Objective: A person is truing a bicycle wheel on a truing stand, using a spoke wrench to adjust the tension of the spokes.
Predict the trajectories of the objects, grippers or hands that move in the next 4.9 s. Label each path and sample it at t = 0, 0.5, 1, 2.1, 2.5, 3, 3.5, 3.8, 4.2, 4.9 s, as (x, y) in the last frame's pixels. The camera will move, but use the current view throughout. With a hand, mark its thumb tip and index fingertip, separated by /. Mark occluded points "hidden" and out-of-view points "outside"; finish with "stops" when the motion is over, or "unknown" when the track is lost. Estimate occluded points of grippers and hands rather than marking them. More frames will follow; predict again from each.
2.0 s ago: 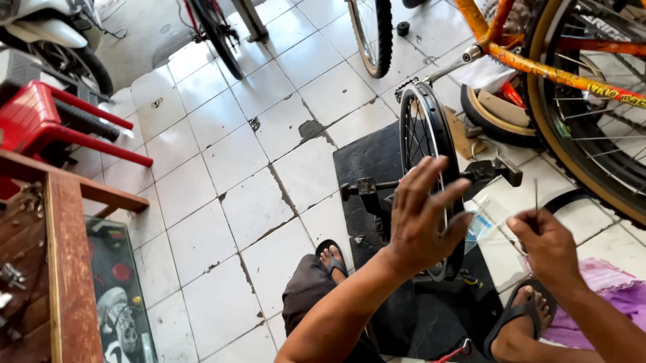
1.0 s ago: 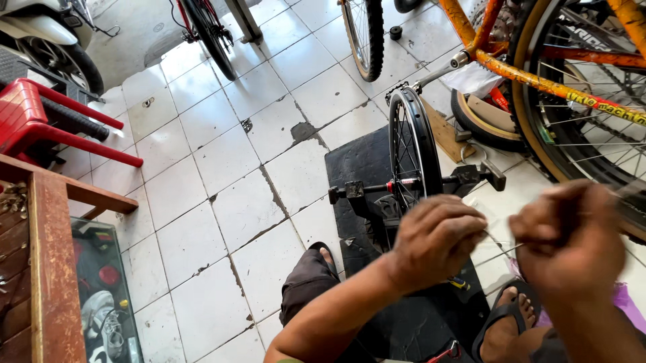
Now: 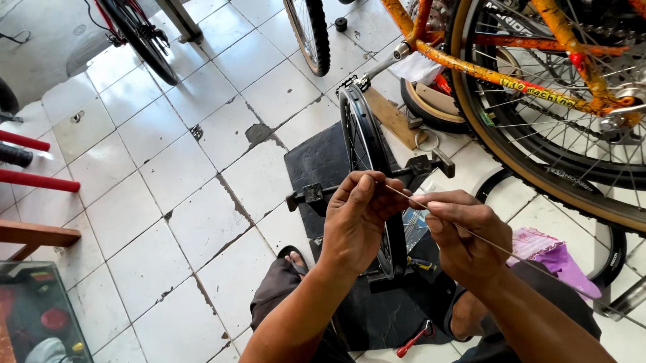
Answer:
thin metal spoke: (495, 246) (484, 245) (483, 237) (456, 241) (457, 223) (523, 121) (532, 153) (526, 174) (486, 127) (456, 74)
small black and silver spoked wheel: (371, 173) (371, 173) (371, 173) (373, 182) (372, 182) (375, 180) (375, 178) (372, 184) stops
left hand: (365, 180)/(380, 178) (369, 180)/(384, 178) (382, 187)/(394, 184) (372, 183)/(378, 177) (374, 175)/(376, 170) (377, 190)/(381, 185) (373, 178)/(377, 172) (372, 177)/(376, 171) (375, 160)/(381, 154) (377, 154)/(385, 151)
right hand: (429, 213)/(431, 208) (419, 212)/(420, 204) (434, 212)/(434, 216) (401, 209)/(396, 219) (391, 183)/(393, 191) (453, 180)/(465, 178) (441, 191)/(446, 183) (406, 179)/(411, 172) (392, 155)/(396, 152) (385, 135)/(389, 134)

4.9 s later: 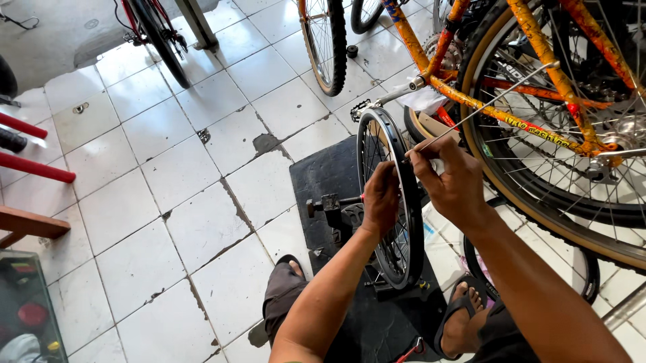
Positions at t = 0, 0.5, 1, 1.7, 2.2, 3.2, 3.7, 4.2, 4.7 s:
thin metal spoke: (482, 107) (456, 90) (450, 82) (435, 73) (420, 72) (420, 77) (414, 81) (416, 65) (440, 50)
left hand: (396, 170)/(404, 168) (395, 166)/(402, 165) (395, 163)/(401, 160) (386, 151)/(395, 143) (394, 150)/(404, 145) (397, 149)/(404, 143) (396, 147)/(404, 144) (397, 146)/(396, 139) (396, 145)/(402, 143)
right hand: (413, 152)/(417, 152) (410, 142)/(414, 142) (411, 138)/(413, 137) (406, 118)/(409, 116) (402, 113)/(406, 111) (401, 112)/(408, 111) (397, 115)/(402, 114) (395, 114)/(406, 116) (403, 115)/(409, 119)

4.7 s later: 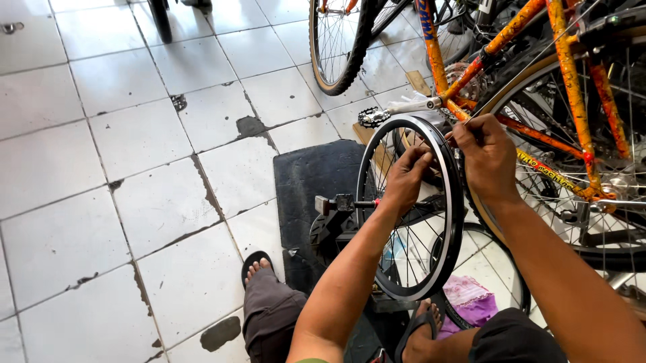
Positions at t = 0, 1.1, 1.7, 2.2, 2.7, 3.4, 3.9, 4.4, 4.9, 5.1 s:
thin metal spoke: (521, 72) hidden (481, 110) (484, 100) (459, 102) (443, 89) (438, 83) (432, 88) (439, 89) (432, 84)
small black and silver spoked wheel: (409, 207) (447, 215) (445, 212) (452, 211) (440, 208) (420, 205) (409, 208) stops
left hand: (435, 154)/(438, 154) (486, 143)/(492, 133) (477, 154)/(477, 150) (483, 156)/(490, 148) (455, 159)/(457, 149) (430, 162)/(426, 157) (424, 154)/(425, 153) (421, 156)/(422, 154) stops
right hand: (461, 126)/(463, 131) (455, 158)/(452, 155) (428, 169)/(418, 168) (434, 172)/(425, 170) (430, 170)/(423, 168) (424, 167)/(423, 177) (407, 178)/(407, 178) stops

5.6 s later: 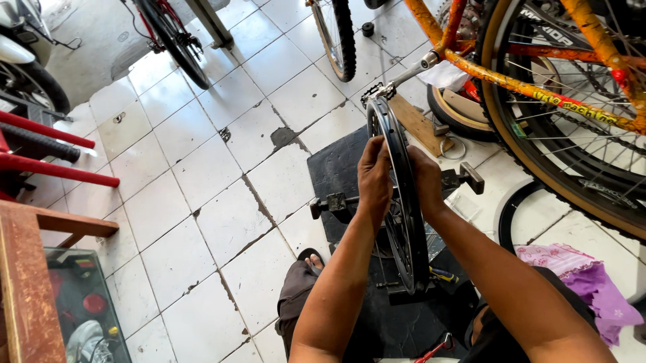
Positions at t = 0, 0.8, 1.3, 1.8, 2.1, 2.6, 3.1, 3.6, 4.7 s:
thin metal spoke: (384, 61) (393, 56) (402, 55) (400, 54) (401, 55) (394, 71) (421, 74) (414, 73) (422, 77)
left hand: (388, 142)/(393, 139) (389, 145)/(392, 142) (393, 145)/(393, 140) (392, 145)/(393, 140) (391, 146)/(396, 144) (392, 156)/(393, 151) (391, 156)/(393, 153) stops
right hand: (394, 163)/(398, 165) (396, 161)/(398, 165) (397, 165)/(400, 168) (397, 165)/(400, 168) (403, 156)/(401, 155) (387, 144)/(399, 137) (389, 143)/(394, 135) (392, 139)/(394, 134) (390, 139)/(390, 132)

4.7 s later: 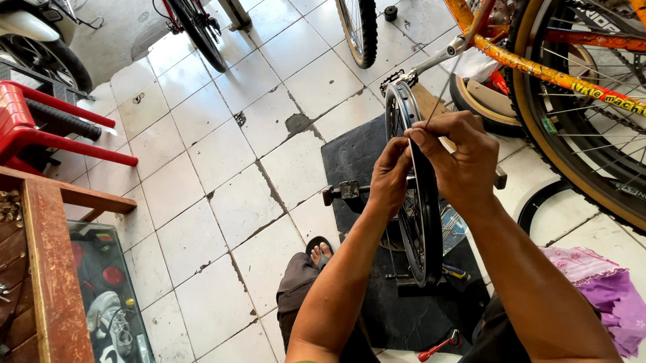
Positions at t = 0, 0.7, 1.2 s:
thin metal spoke: (456, 63) (567, 70) hidden
left hand: (412, 149)/(417, 148) (413, 153)/(414, 148) (417, 169)/(423, 165)
right hand: (415, 129)/(415, 121) (494, 117)/(480, 103) (566, 204)/(552, 198)

